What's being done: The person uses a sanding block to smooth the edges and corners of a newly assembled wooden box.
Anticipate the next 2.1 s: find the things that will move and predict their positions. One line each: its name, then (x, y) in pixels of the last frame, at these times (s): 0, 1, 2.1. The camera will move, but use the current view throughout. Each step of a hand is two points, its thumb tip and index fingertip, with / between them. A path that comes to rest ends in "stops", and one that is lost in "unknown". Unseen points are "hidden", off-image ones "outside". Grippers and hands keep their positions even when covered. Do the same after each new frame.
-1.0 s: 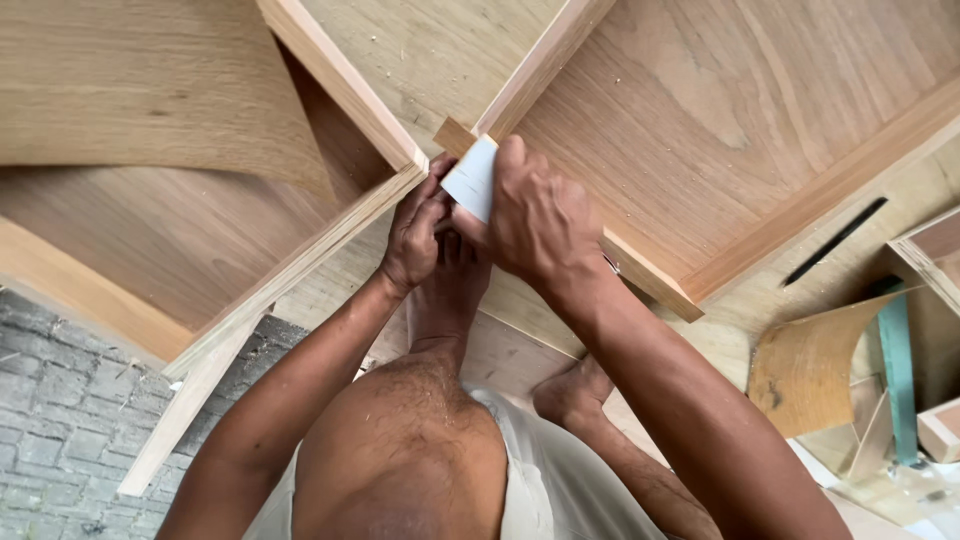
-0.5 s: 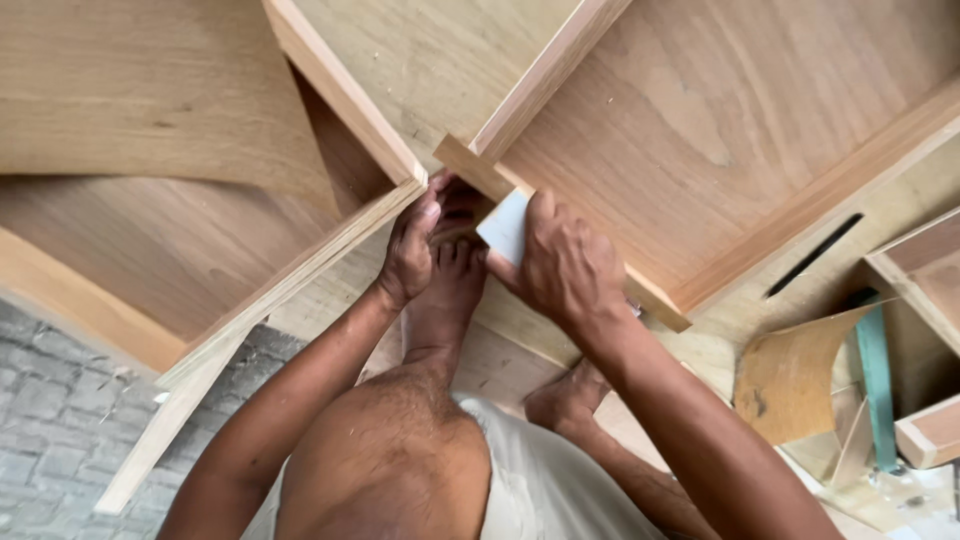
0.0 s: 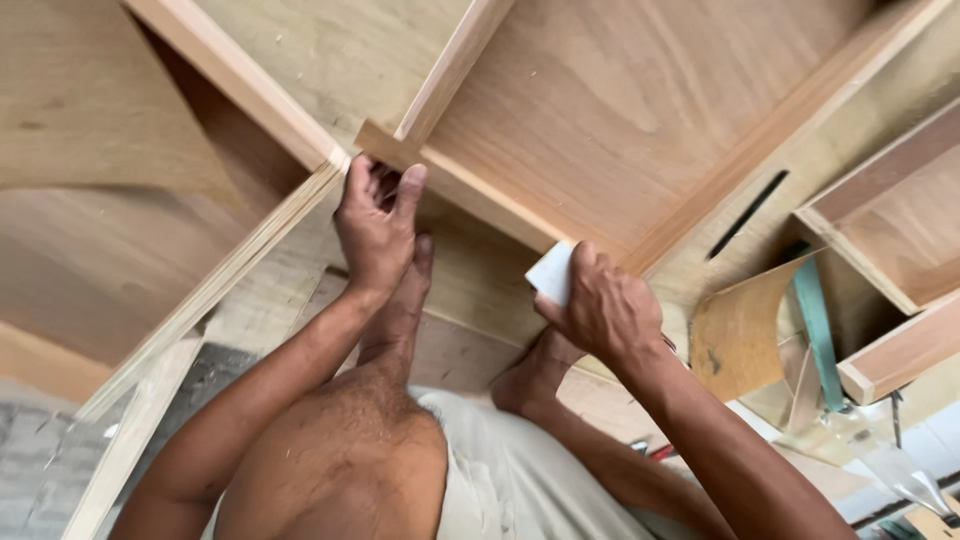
white sanding block: (554, 273) (687, 356) (600, 302)
left hand: (421, 174)/(396, 158) (415, 160)/(395, 170) (379, 167)/(366, 150)
right hand: (523, 293)/(579, 269) (654, 351)/(698, 347) (586, 332)/(635, 305)

